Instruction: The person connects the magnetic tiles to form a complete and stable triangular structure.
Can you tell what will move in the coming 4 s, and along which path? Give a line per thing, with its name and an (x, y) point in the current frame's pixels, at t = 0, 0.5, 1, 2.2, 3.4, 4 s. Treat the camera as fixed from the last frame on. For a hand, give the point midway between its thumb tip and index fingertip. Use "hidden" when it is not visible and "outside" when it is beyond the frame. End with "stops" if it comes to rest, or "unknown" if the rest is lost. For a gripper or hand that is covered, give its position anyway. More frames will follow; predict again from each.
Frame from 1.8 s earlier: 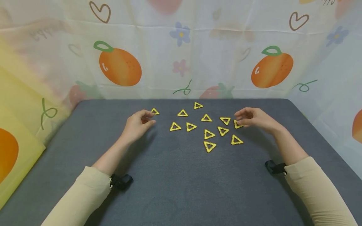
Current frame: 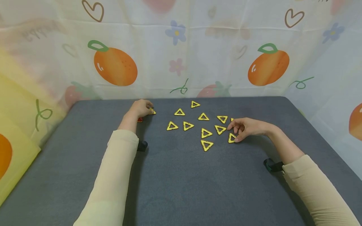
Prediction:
yellow and red triangular magnetic tile: (232, 139) (232, 139) (231, 138) (187, 155) (182, 159) (182, 159)
right hand: (227, 134) (227, 135) (227, 136) (183, 153) (177, 154) (178, 156)

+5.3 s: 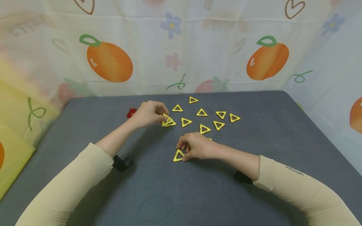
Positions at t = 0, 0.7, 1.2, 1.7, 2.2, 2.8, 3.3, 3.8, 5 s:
yellow and red triangular magnetic tile: (167, 120) (171, 148) (173, 151) stops
left hand: (164, 118) (169, 146) (171, 151) (172, 154) stops
right hand: (176, 155) (177, 155) (178, 155) (178, 155) (178, 155) (178, 151) (199, 118) (220, 111) (201, 141)

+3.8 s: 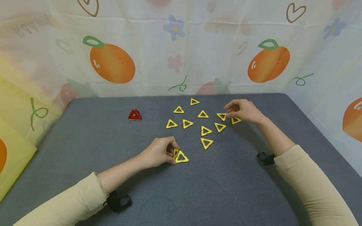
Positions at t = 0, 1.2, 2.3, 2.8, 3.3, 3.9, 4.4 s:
yellow and red triangular magnetic tile: (206, 143) (206, 142) (192, 148) (189, 151) (185, 151) stops
right hand: (221, 113) (203, 143) (188, 145) (184, 149) (181, 152) stops

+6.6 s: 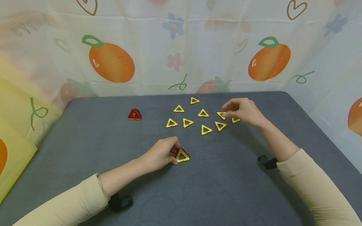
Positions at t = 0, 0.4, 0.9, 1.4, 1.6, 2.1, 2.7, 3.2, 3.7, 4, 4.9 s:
yellow and red triangular magnetic tile: (235, 119) (235, 119) (235, 118) (235, 118) (235, 118) (235, 118) (236, 117) (230, 116) (212, 126) (202, 134) (183, 154)
right hand: (219, 113) (230, 111) (229, 116) (228, 117) (228, 117) (229, 118) (232, 115) (225, 115) (210, 126) (200, 134) (180, 152)

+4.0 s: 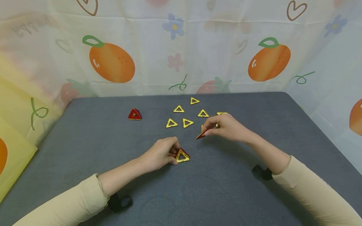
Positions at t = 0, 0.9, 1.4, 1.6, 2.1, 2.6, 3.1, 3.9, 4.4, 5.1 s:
yellow and red triangular magnetic tile: (183, 158) (183, 158) (183, 158) (183, 158) (181, 161) (181, 161) (181, 161) (178, 152) (163, 133) (138, 121)
yellow and red triangular magnetic tile: (178, 153) (177, 154) (177, 154) (177, 154) (178, 155) (179, 155) (179, 155) (175, 146) (161, 128) (136, 115)
yellow and red triangular magnetic tile: (186, 153) hidden hidden hidden hidden (184, 154) (184, 154) (180, 146) (166, 127) (141, 115)
yellow and red triangular magnetic tile: (202, 134) (183, 154) (181, 156) (181, 156) (181, 157) (181, 157) (181, 157) (177, 148) (163, 130) (137, 118)
left hand: (175, 157) (175, 157) (175, 157) (175, 157) (174, 156) (175, 156) (175, 156) (172, 148) (158, 130) (132, 118)
right hand: (200, 135) (180, 152) (180, 154) (180, 154) (181, 157) (182, 157) (182, 156) (177, 149) (165, 130) (141, 117)

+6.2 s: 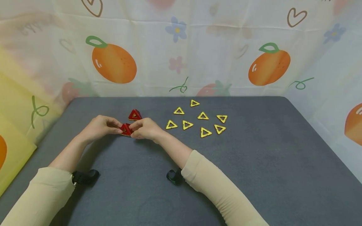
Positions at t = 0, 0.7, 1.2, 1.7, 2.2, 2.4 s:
left hand: (121, 129) (122, 130) (123, 124) (143, 114) (165, 118) (167, 119)
right hand: (127, 131) (127, 131) (129, 126) (155, 109) (182, 99) (188, 99)

